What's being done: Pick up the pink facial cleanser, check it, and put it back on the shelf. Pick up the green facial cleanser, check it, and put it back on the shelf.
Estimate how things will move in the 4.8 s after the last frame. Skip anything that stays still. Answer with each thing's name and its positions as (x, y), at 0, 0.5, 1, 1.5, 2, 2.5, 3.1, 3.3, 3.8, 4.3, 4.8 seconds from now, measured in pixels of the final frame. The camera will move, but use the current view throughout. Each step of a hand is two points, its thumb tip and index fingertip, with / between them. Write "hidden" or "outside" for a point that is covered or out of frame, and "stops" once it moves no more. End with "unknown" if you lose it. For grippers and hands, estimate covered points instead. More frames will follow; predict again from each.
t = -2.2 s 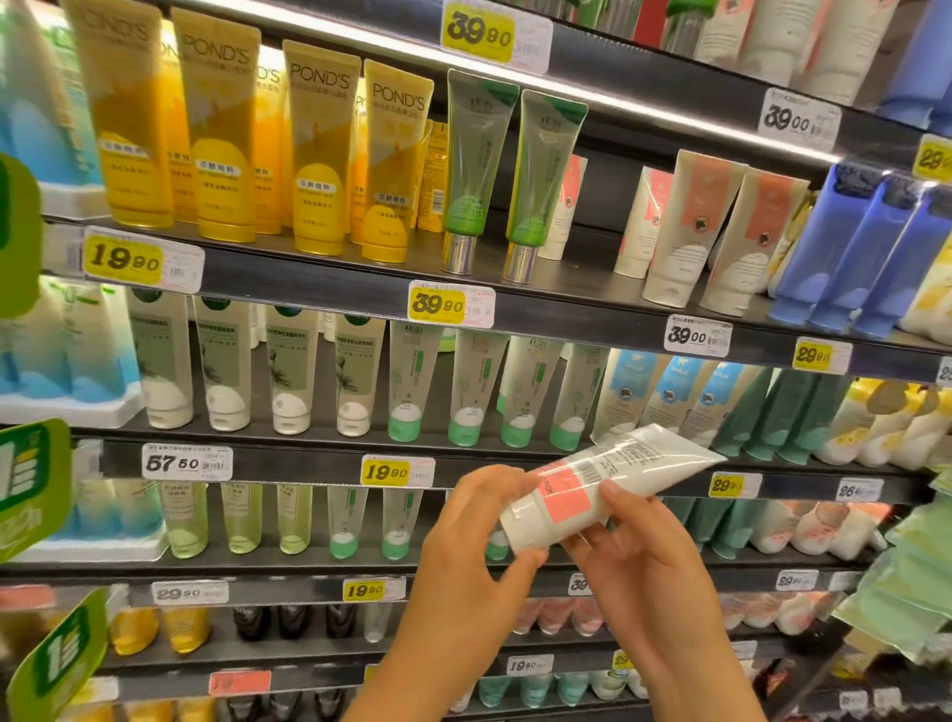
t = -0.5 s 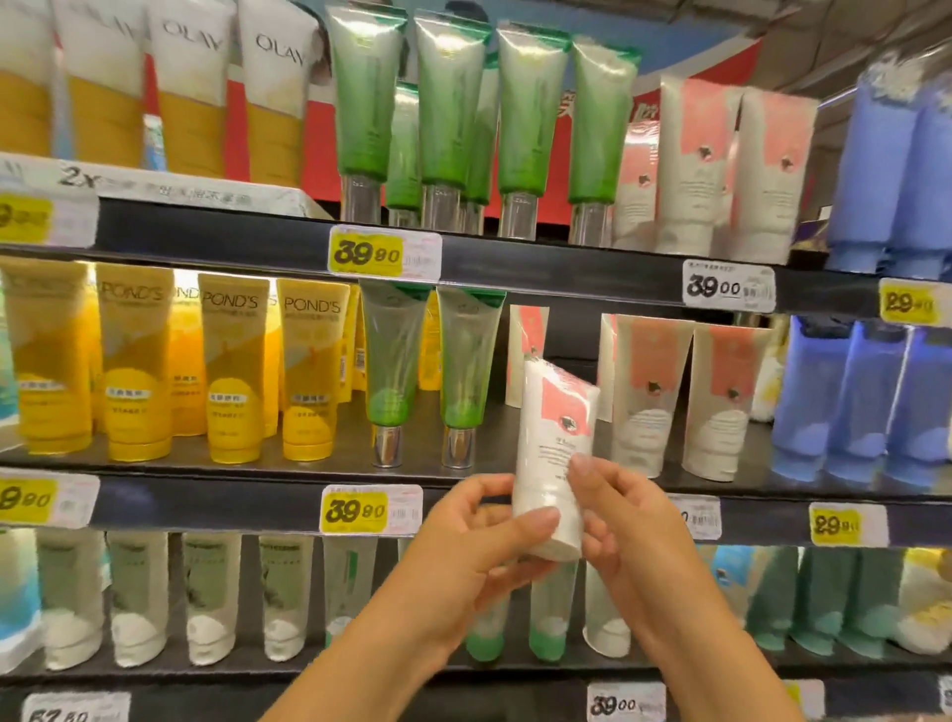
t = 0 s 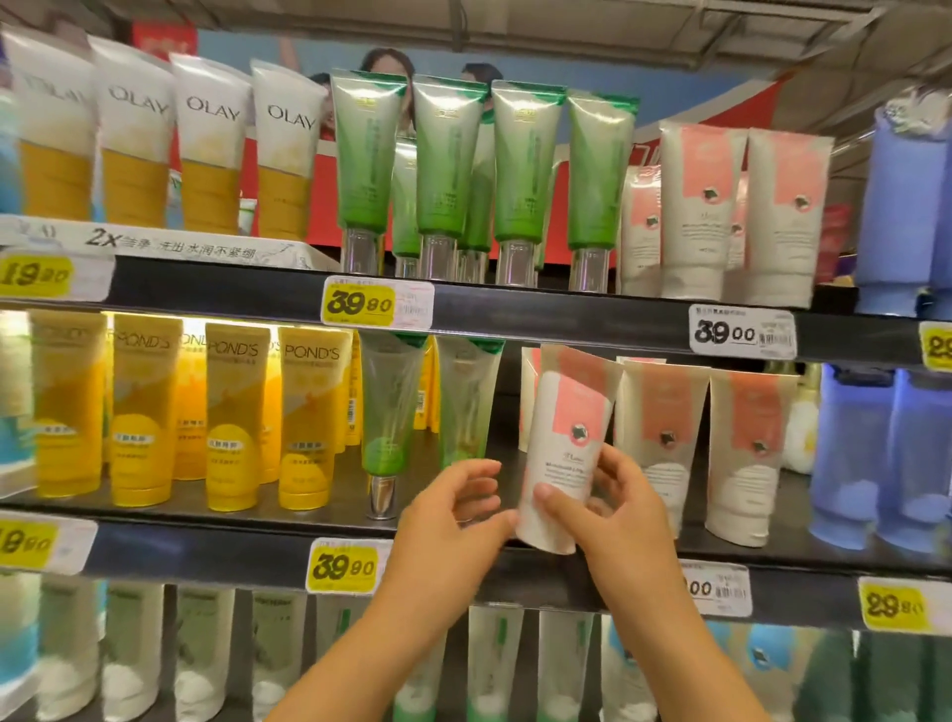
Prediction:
green cleanser tube with silver cap: (466, 417) (466, 417) (469, 423) (478, 438) (510, 522) (525, 639) (469, 680) outside outside outside outside
left hand: (514, 515)/(511, 468) (489, 479)/(429, 412) (483, 479)/(453, 440) (503, 494)/(474, 451) (534, 605)/(516, 552) outside/(516, 661) outside outside outside outside outside
right hand: (533, 491)/(569, 442) (535, 483)/(575, 438) (543, 481)/(590, 436) (548, 475)/(598, 432) (570, 493)/(563, 500) (537, 588)/(528, 573) (488, 673)/(499, 611) (467, 717)/(485, 631) outside/(412, 666) outside/(388, 701) outside/(421, 718)

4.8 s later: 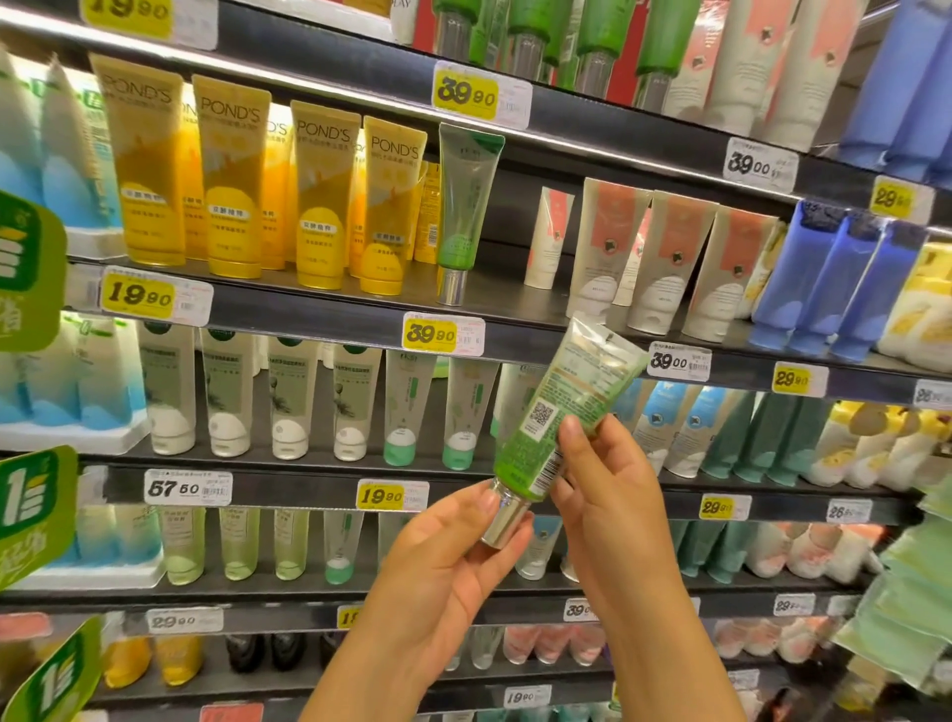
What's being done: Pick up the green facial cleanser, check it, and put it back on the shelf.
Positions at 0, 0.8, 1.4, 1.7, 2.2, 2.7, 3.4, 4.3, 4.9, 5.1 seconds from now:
green cleanser tube with silver cap: (559, 426) (548, 448) (560, 445) (550, 445) (542, 457) (527, 440) (518, 432) (538, 286) (538, 231) (529, 233)
left hand: (498, 501)/(524, 490) (494, 526)/(499, 490) (509, 528)/(543, 531) (496, 521)/(496, 490) (479, 526)/(472, 482) (497, 522)/(473, 485) (507, 478)/(538, 476) (528, 365)/(529, 332) (477, 262)/(447, 217) (477, 255)/(452, 220)
right hand: (564, 419)/(543, 391) (555, 436)/(543, 407) (580, 443)/(559, 401) (568, 439)/(537, 420) (564, 451)/(534, 427) (550, 430)/(531, 393) (528, 398)/(506, 390) (512, 325)/(512, 302) (512, 252)/(532, 224) (499, 260)/(529, 227)

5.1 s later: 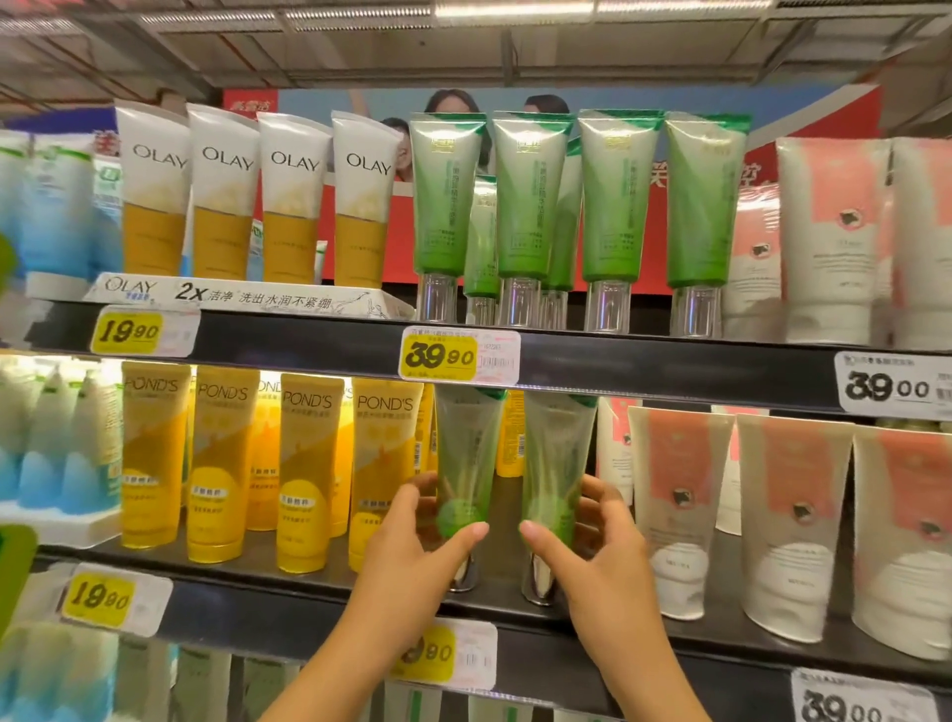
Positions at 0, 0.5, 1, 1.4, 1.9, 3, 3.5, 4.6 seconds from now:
green cleanser tube with silver cap: (466, 479) (463, 481) (450, 501) (463, 581) outside outside outside outside
left hand: (487, 518)/(451, 476) (486, 516)/(454, 483) (482, 540)/(454, 498) (498, 635)/(473, 582) outside/(517, 706) outside outside outside
right hand: (516, 524)/(557, 473) (511, 524)/(552, 489) (509, 521)/(554, 481) (567, 552)/(578, 518) (514, 684)/(512, 648) outside outside outside/(570, 692)

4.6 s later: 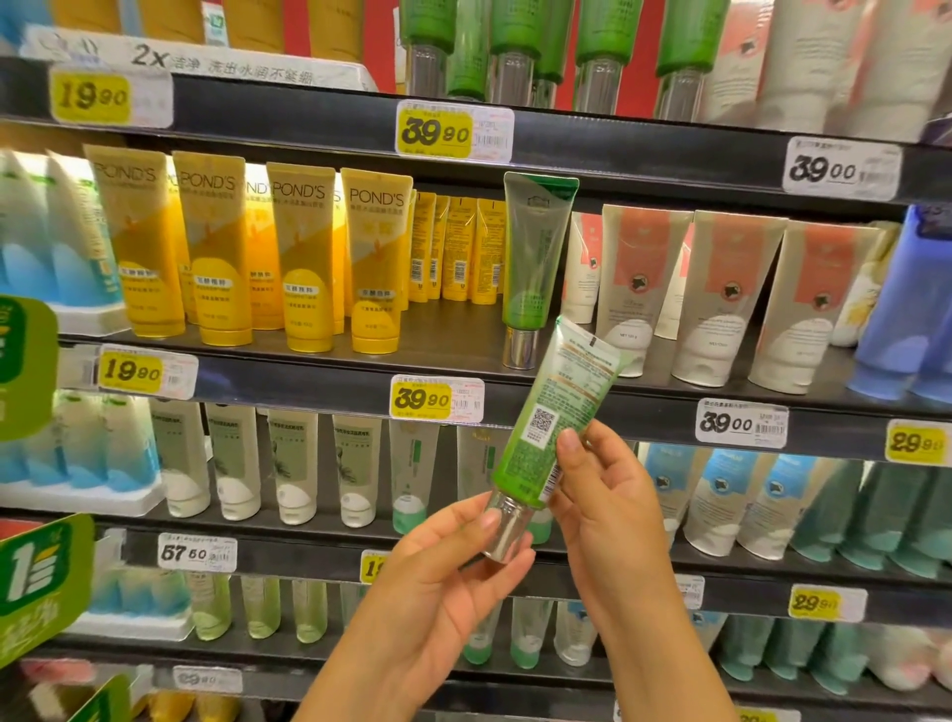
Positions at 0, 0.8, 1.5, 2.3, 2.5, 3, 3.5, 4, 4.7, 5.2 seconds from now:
green cleanser tube with silver cap: (552, 435) (555, 442) (578, 447) (572, 454) (572, 450) (510, 399) (474, 314) (456, 271) stops
left hand: (505, 532)/(523, 507) (518, 534)/(544, 520) (526, 535)/(562, 540) (506, 532)/(508, 481) (506, 532)/(506, 487) (466, 505)/(473, 472) (469, 416)/(451, 382) (457, 335)/(449, 291) (442, 328)/(426, 286) (434, 338)/(420, 287)
right hand: (559, 436)/(543, 408) (575, 437)/(558, 415) (598, 446)/(562, 413) (583, 461)/(544, 448) (584, 460)/(547, 443) (498, 429)/(498, 381) (451, 348)/(472, 300) (430, 279)/(466, 233) (434, 276)/(466, 244) (433, 278)/(470, 245)

